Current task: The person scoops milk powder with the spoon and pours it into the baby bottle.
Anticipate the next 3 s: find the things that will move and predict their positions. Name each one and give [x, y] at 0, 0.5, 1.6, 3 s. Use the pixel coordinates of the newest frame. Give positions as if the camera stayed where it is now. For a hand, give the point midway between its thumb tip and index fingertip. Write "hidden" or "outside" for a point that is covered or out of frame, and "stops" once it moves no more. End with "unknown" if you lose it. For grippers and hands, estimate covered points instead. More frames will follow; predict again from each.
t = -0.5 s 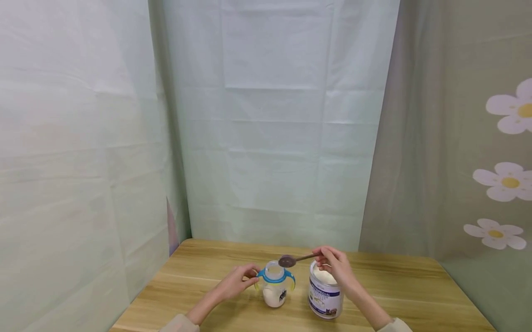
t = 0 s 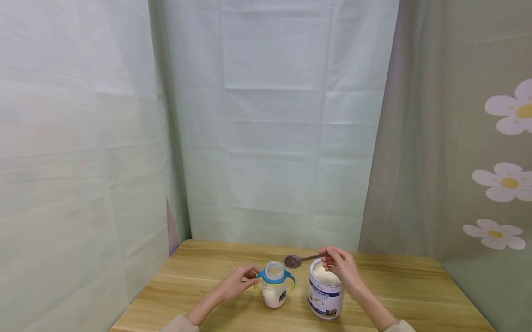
brown long-handled spoon: [304, 259] [311, 259] [322, 258] [334, 262]
right hand: [314, 252] [320, 251] [332, 249] [345, 251]

